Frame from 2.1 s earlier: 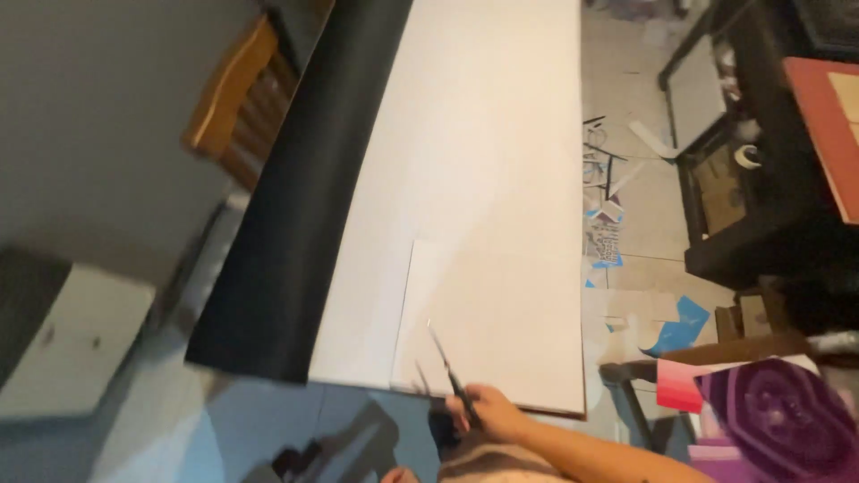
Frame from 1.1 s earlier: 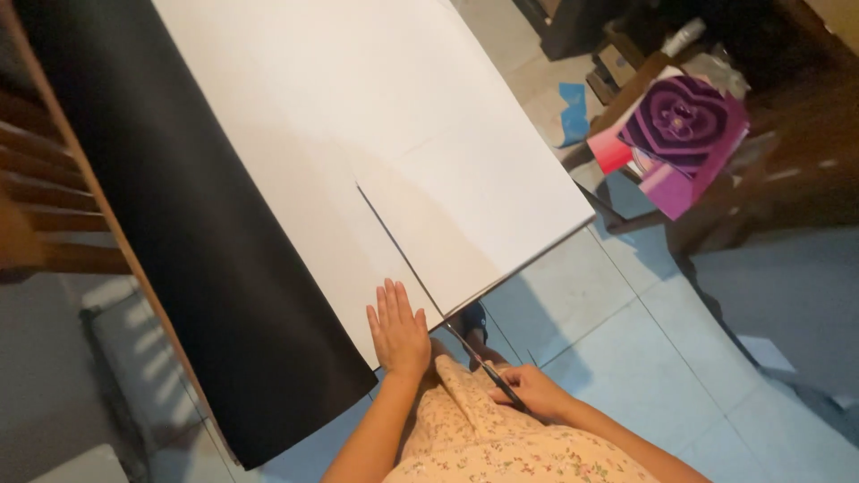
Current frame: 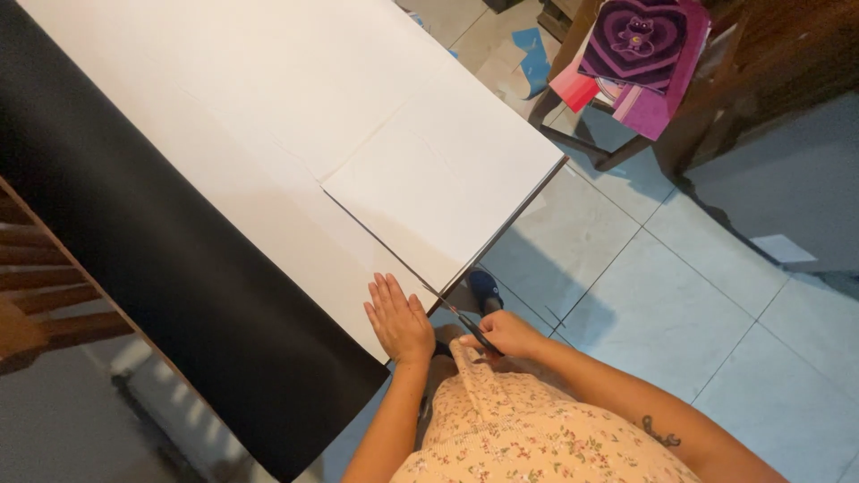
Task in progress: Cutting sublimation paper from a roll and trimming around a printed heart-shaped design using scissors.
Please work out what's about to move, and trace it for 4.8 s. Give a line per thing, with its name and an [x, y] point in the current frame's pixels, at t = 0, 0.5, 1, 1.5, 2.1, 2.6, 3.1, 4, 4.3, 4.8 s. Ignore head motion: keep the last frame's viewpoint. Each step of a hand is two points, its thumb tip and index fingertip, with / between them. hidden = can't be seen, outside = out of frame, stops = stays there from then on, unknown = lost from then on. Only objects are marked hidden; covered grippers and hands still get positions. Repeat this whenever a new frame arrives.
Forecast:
black-handled scissors: [462, 317] [457, 313] [451, 308] [442, 300] [432, 293] [427, 287] [419, 282] [406, 274] [404, 271] [389, 252]
right hand: [460, 344]/[483, 348] [465, 340]/[486, 351] [451, 337]/[482, 342] [435, 328]/[472, 334] [440, 315]/[457, 327] [439, 311]/[452, 326] [426, 311]/[437, 322] [417, 311]/[422, 319] [410, 307]/[419, 312] [373, 277]/[418, 297]

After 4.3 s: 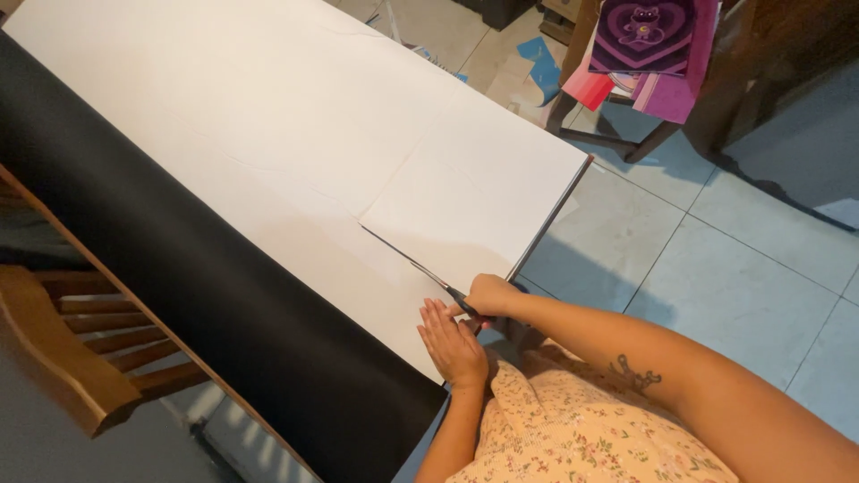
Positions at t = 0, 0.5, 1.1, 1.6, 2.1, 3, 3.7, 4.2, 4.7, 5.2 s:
black-handled scissors: [450, 290] [432, 273] [421, 266] [421, 266] [408, 258] [384, 249] [377, 242] [364, 232] [348, 222] [338, 216]
left hand: [459, 323]/[438, 301] [458, 320]/[439, 301] [462, 322]/[447, 306] [481, 319]/[465, 303] [489, 320]/[473, 303] stops
right hand: [460, 324]/[469, 327] [421, 299]/[466, 313] [409, 290]/[447, 300] [416, 291]/[446, 298] [396, 283]/[435, 290] [373, 273]/[410, 279] [373, 265]/[402, 269] [357, 256]/[389, 261] [339, 246]/[373, 253] [326, 240]/[360, 247]

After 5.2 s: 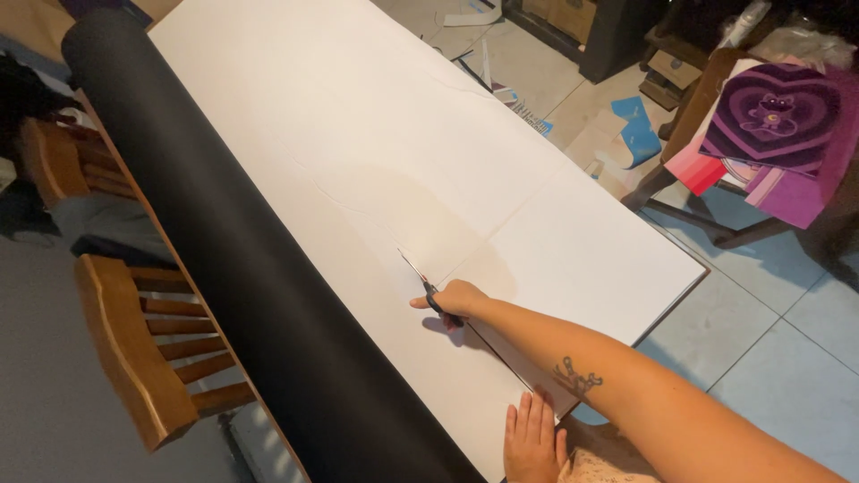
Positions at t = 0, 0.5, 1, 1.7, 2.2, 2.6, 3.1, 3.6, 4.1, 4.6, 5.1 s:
black-handled scissors: [427, 284] [419, 279] [412, 272] [407, 265] [399, 257] [391, 251] [386, 245] [380, 240] [482, 376] [637, 243] [630, 249]
small white paper sheet: [572, 287] [572, 287] [572, 287] [572, 287] [572, 287] [572, 287] [572, 287] [572, 287] [572, 287] [548, 321] [561, 301]
left hand: [564, 429]/[549, 402] [565, 433]/[550, 405] [563, 434]/[550, 403] [570, 434]/[551, 401] [569, 436]/[552, 402] [570, 442]/[553, 405] [554, 424]/[553, 407] [554, 421]/[554, 414] [576, 435]/[554, 400] [525, 381]/[487, 367] [525, 362]/[487, 358]
right hand: [411, 307]/[444, 322] [401, 300]/[435, 316] [393, 291]/[427, 303] [399, 284]/[425, 286] [388, 274]/[416, 277] [382, 270]/[412, 265] [376, 264]/[402, 264] [367, 256]/[395, 255] [497, 404]/[514, 388] [656, 266]/[663, 242] [645, 266]/[654, 242]

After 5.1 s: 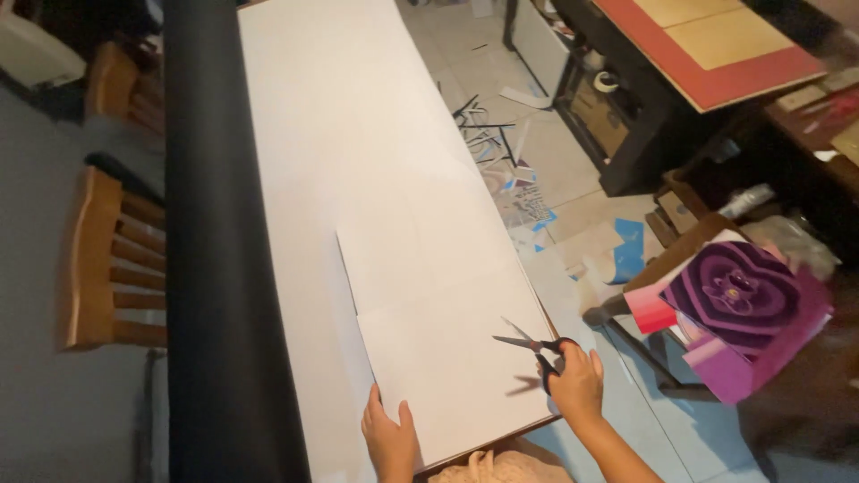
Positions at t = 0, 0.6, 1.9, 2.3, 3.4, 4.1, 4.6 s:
black-handled scissors: [537, 346] [533, 266] [511, 190] [490, 213] [508, 214] [351, 268] [339, 253]
small white paper sheet: [454, 365] [435, 293] [410, 225] [405, 224] [409, 223] stops
left hand: [401, 405]/[372, 387] [370, 329]/[360, 324] [353, 263]/[343, 252] [384, 293]/[356, 274] [374, 286]/[354, 270] [373, 297]/[357, 272] [373, 289]/[360, 283]
right hand: [543, 366]/[559, 348] [523, 281]/[533, 273] [497, 205]/[510, 203] [479, 226]/[491, 225] [498, 239]/[513, 234] [336, 275]/[354, 303] [322, 256]/[339, 280]

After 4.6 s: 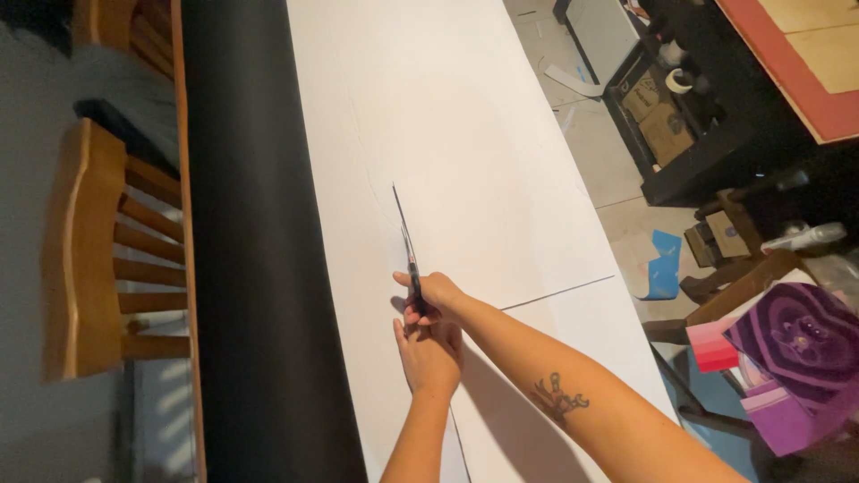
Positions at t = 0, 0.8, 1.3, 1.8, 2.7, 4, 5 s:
black-handled scissors: [412, 271] [404, 249] [403, 236] [402, 227] [398, 215] [389, 183] [385, 168]
left hand: [458, 325]/[435, 310] [450, 328]/[423, 301] [448, 335]/[427, 328] [449, 336]/[426, 313] [442, 348]/[429, 310] [457, 333]/[429, 297] [453, 343]/[428, 299]
right hand: [393, 274]/[409, 303] [383, 261]/[408, 283] [382, 246]/[409, 267] [380, 234]/[405, 254] [379, 226]/[401, 240] [367, 189]/[394, 207] [362, 173]/[388, 190]

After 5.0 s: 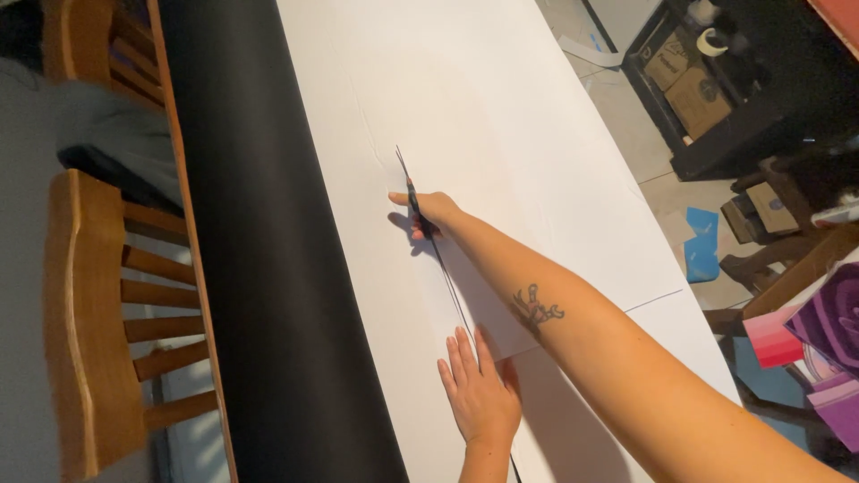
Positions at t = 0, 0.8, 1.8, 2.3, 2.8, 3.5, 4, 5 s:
black-handled scissors: [411, 188] [408, 177] [400, 159] [483, 306] outside outside outside [537, 141]
left hand: [503, 374]/[474, 333] [507, 371]/[475, 332] [505, 371]/[476, 335] [506, 370]/[478, 333] [521, 356]/[484, 335] [679, 400]/[654, 373] [670, 403]/[640, 377] [568, 349]/[564, 364]
right hand: [386, 196]/[417, 213] [390, 192]/[415, 202] [382, 172]/[406, 182] [471, 318]/[499, 343] outside outside [858, 271]/[850, 304] [562, 154]/[556, 143]

